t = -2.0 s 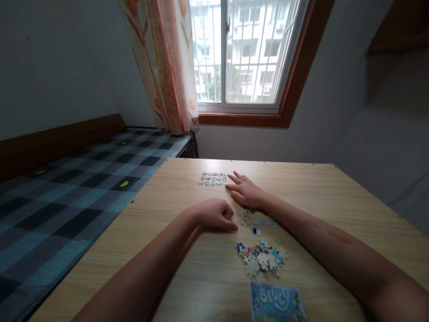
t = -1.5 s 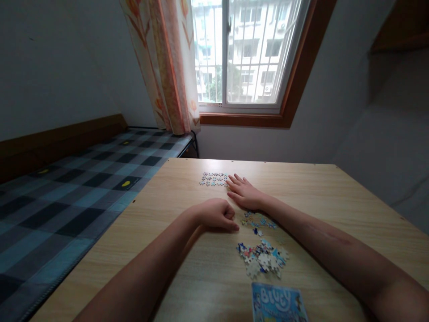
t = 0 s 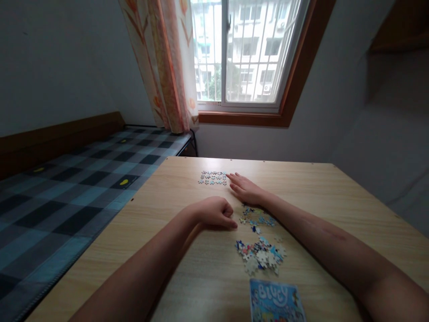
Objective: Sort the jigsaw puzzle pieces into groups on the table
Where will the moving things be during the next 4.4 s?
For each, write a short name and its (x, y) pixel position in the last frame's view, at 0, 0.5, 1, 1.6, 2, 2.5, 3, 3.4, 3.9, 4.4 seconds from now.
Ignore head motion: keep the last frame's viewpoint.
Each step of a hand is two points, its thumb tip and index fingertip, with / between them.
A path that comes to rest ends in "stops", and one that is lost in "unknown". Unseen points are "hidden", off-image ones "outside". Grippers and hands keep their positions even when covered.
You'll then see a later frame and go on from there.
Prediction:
blue-gray patterned puzzle piece: hidden hidden (240, 206) (220, 195) (201, 186) stops
left hand: (236, 228)/(219, 221) (234, 226)/(219, 220) (238, 208)/(241, 206) (217, 195)/(217, 198) (197, 187)/(200, 188) (194, 186)/(196, 185) (197, 186)/(197, 186) (198, 183)/(198, 183) (233, 209)/(217, 215) (231, 211)/(216, 215)
right hand: (230, 185)/(226, 175) (244, 174)/(237, 170) (273, 195)/(262, 186) (278, 195)/(271, 190) (276, 195)/(268, 195) (275, 196)/(266, 197) (274, 196)/(266, 197) (274, 196)/(266, 197) (268, 227)/(259, 230) (269, 240)/(258, 237)

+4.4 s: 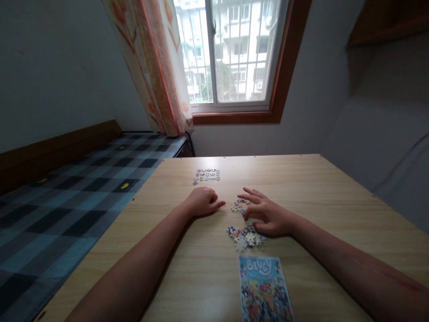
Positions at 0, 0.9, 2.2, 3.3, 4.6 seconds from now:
dark blue puzzle piece: (231, 230) (232, 229) (228, 220) hidden (227, 219)
reddish patterned puzzle piece: hidden hidden hidden (237, 228) (208, 188)
left hand: (224, 203)/(210, 208) (230, 236)/(231, 227) (229, 222)/(225, 217) (232, 236)/(232, 230) (202, 190)/(203, 191)
right hand: (258, 226)/(247, 223) (256, 202)/(252, 204) (236, 237)/(235, 236) (256, 190)/(256, 196) (256, 192)/(256, 197)

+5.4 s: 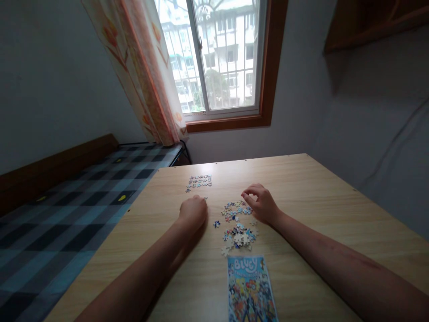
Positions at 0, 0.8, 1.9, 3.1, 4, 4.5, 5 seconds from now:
reddish patterned puzzle piece: (205, 199) (196, 191) (192, 189) stops
left hand: (203, 203)/(201, 207) (200, 201)/(196, 196) (198, 200)/(194, 195) (216, 217)/(209, 219) (222, 229)/(228, 232) (220, 228)/(227, 231) (220, 227)/(225, 228)
right hand: (243, 194)/(243, 199) (242, 195)/(243, 201) (243, 195)/(243, 200) (242, 207)/(241, 216) (240, 229)/(237, 233) (239, 228)/(235, 231) (241, 216)/(239, 220)

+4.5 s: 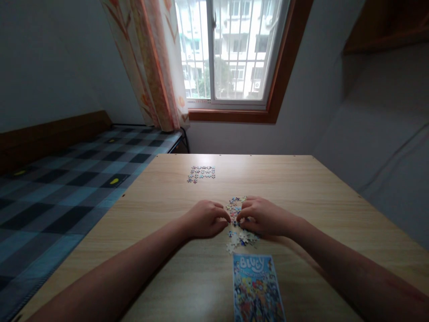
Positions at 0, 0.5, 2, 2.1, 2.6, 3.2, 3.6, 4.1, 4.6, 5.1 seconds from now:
left hand: (224, 223)/(230, 226) (224, 221)/(229, 223) (225, 232)/(234, 235) (226, 232)/(234, 234) (225, 230)/(232, 231) (216, 225)/(224, 229) (221, 226)/(228, 229) (232, 241)/(237, 239) (232, 241)/(234, 239) (233, 223)/(231, 224)
right hand: (243, 224)/(239, 227) (247, 212)/(245, 216) (254, 224)/(245, 226) (254, 223)/(245, 225) (247, 239)/(240, 234) (248, 233)/(244, 234) (250, 220)/(248, 223) (255, 213)/(249, 217) (251, 214)/(249, 219) (251, 200)/(248, 202)

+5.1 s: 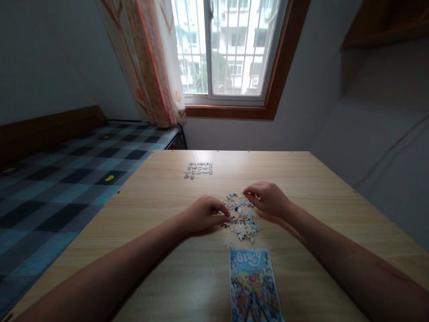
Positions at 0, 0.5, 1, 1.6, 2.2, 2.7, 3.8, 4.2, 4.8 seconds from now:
light blue patterned puzzle piece: hidden hidden hidden (231, 223) (203, 187) hidden (197, 178) stops
left hand: (230, 219)/(228, 220) (220, 210)/(218, 212) (232, 227)/(232, 225) (229, 228)/(230, 228) (201, 190)/(199, 192) (200, 189)/(197, 194) (200, 187)/(198, 183) stops
right hand: (248, 196)/(245, 198) (249, 194)/(247, 194) (251, 190)/(248, 191) (251, 191)/(247, 191) (251, 191)/(247, 191) (250, 191)/(246, 192) (249, 192)/(246, 193) (250, 192)/(246, 193) (245, 205)/(241, 207)

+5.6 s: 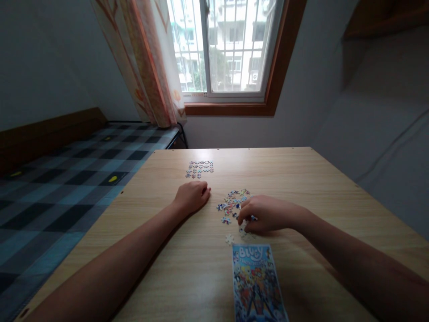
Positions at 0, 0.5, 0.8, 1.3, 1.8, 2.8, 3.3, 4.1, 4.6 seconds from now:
left hand: (209, 190)/(203, 195) (209, 190)/(203, 196) (210, 191)/(203, 196) (213, 194)/(205, 200) (218, 201)/(209, 206) (216, 202)/(208, 207) (216, 202)/(208, 206) (217, 201)/(208, 206) (227, 206)/(225, 203)
right hand: (249, 228)/(240, 229) (248, 228)/(241, 230) (244, 223)/(240, 227) (243, 207)/(244, 209) (246, 209)/(243, 210) (260, 232)/(260, 229) (258, 225)/(253, 223) (247, 221)/(248, 220) (237, 206)/(235, 207)

